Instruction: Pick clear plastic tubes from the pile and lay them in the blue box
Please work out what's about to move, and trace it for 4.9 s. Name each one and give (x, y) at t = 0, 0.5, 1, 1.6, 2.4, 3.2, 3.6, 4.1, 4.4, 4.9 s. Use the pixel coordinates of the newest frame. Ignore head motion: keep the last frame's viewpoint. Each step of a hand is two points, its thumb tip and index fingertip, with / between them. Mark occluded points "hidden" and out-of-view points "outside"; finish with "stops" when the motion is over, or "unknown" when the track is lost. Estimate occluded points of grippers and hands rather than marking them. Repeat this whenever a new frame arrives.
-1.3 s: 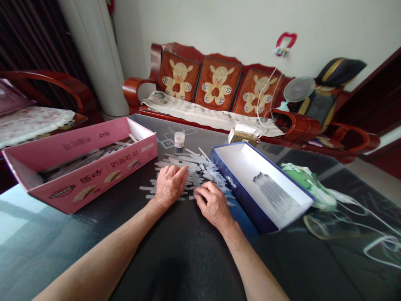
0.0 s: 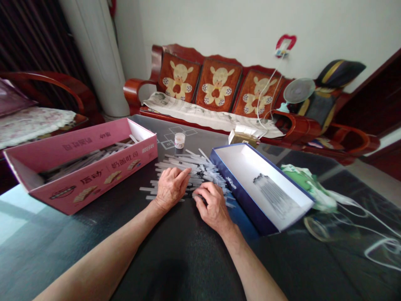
clear plastic tube: hidden (199, 180) (200, 181) (200, 182) (201, 185) (258, 191) (257, 192) (259, 196) stops
left hand: (188, 177)/(190, 170) (196, 185)/(199, 177) (196, 185)/(198, 178) (197, 185)/(198, 178) (199, 188)/(201, 181) (190, 183)/(197, 172) (185, 179)/(191, 167) (174, 170)/(177, 160) (174, 170)/(177, 160) (176, 171)/(180, 162)
right hand: (198, 196)/(194, 195) (216, 179)/(216, 175) (212, 183)/(213, 179) (208, 184)/(209, 180) (205, 190)/(202, 186) (274, 203)/(270, 204) (265, 201)/(270, 206) (222, 181)/(220, 182) (191, 185)/(188, 184) (189, 186)/(190, 185)

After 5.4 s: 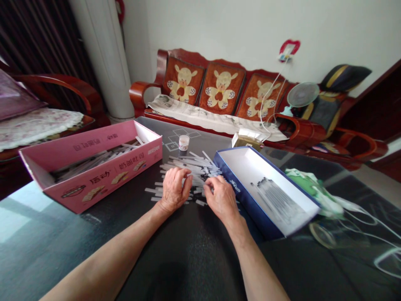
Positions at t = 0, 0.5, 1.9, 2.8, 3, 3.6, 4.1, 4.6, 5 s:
clear plastic tube: (187, 176) (184, 176) (193, 177) (198, 179) (200, 179) (200, 182) stops
left hand: (189, 177)/(190, 174) (188, 168)/(189, 163) (193, 180)/(197, 173) (198, 184)/(200, 177) (198, 184)/(202, 175) (200, 186)/(200, 180) (198, 185)/(204, 176) (200, 187)/(202, 182) (201, 188)/(204, 184)
right hand: (206, 185)/(205, 185) (208, 189)/(204, 190) (222, 181)/(216, 180) (225, 175)/(218, 175) (226, 176)/(219, 175) (220, 176)/(219, 176) (214, 199)/(211, 200) (212, 191)/(209, 191) (210, 187)/(208, 184)

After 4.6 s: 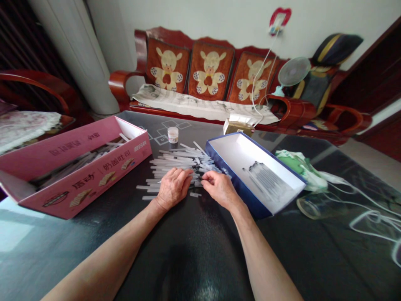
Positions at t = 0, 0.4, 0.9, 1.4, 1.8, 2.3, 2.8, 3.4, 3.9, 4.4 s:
clear plastic tube: (192, 173) (194, 174) (195, 175) (195, 174) (194, 174) (195, 175) (195, 175) (195, 176) (187, 161) (177, 164)
left hand: (191, 178)/(192, 173) (192, 180)/(194, 174) (193, 180)/(195, 175) (192, 180)/(195, 174) (192, 179)/(195, 173) (192, 179)/(195, 173) (193, 180)/(196, 174) (193, 181)/(196, 176) (190, 173)/(188, 169) (182, 166)/(182, 159)
right hand: (203, 181)/(201, 181) (201, 178)/(199, 175) (201, 178)/(199, 175) (200, 179)/(197, 176) (199, 176)/(197, 177) (198, 177)/(197, 179) (199, 176)/(199, 182) (198, 174)/(199, 186) (206, 166)/(202, 181) (193, 192)/(191, 191)

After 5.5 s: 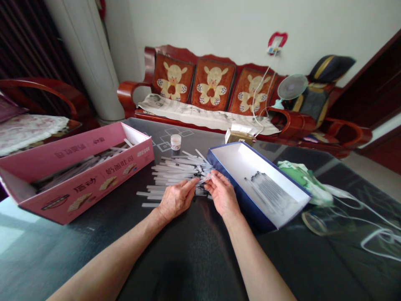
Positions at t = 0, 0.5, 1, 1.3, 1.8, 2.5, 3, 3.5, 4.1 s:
clear plastic tube: (199, 181) (196, 183) (194, 182) (194, 181) (200, 178) (249, 192) hidden hidden hidden
clear plastic tube: hidden hidden hidden hidden hidden hidden hidden (163, 205) (175, 176)
left hand: (194, 189)/(198, 180) (194, 187)/(194, 185) (193, 187)/(192, 186) (193, 185)/(192, 181) (192, 187)/(194, 175) (183, 182)/(188, 171) (170, 171)/(174, 164) (157, 170)/(160, 164) (177, 184)/(176, 187)
right hand: (212, 175)/(213, 172) (206, 177)/(206, 174) (205, 178)/(205, 175) (205, 178)/(206, 174) (210, 181)/(207, 181) (256, 195)/(257, 196) (258, 182)/(257, 184) (174, 209)/(173, 206) (188, 193)/(187, 193)

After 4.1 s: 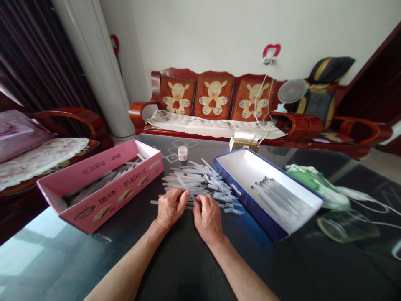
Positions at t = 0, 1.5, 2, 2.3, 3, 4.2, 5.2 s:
clear plastic tube: (184, 186) (187, 188) (189, 190) (191, 192) (197, 195) stops
left hand: (186, 192)/(185, 196) (186, 192)/(187, 185) (187, 193)/(189, 187) (190, 196)/(192, 190) (197, 202)/(199, 194) (191, 198)/(198, 189) (195, 199)/(196, 193)
right hand: (197, 201)/(196, 201) (202, 207)/(200, 208) (221, 193)/(215, 190) (212, 192)/(209, 188) (202, 195)/(196, 190) (211, 240)/(209, 241) (200, 197)/(199, 193)

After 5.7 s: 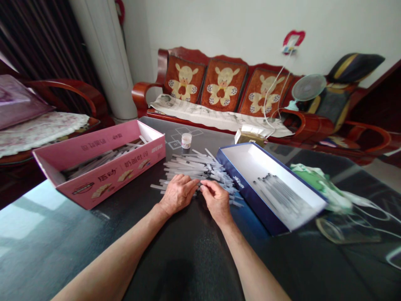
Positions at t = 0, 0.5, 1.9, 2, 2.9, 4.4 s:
clear plastic tube: (199, 184) (200, 186) (200, 187) (200, 187) (183, 174) (196, 185)
left hand: (198, 187)/(199, 181) (199, 189)/(202, 183) (199, 190)/(202, 186) (199, 191)/(202, 187) (188, 172)/(190, 179) (196, 187)/(197, 181)
right hand: (203, 186)/(200, 183) (204, 185)/(202, 190) (205, 184)/(202, 195) (204, 184)/(202, 196) (199, 183)/(190, 198) (226, 199)/(222, 199)

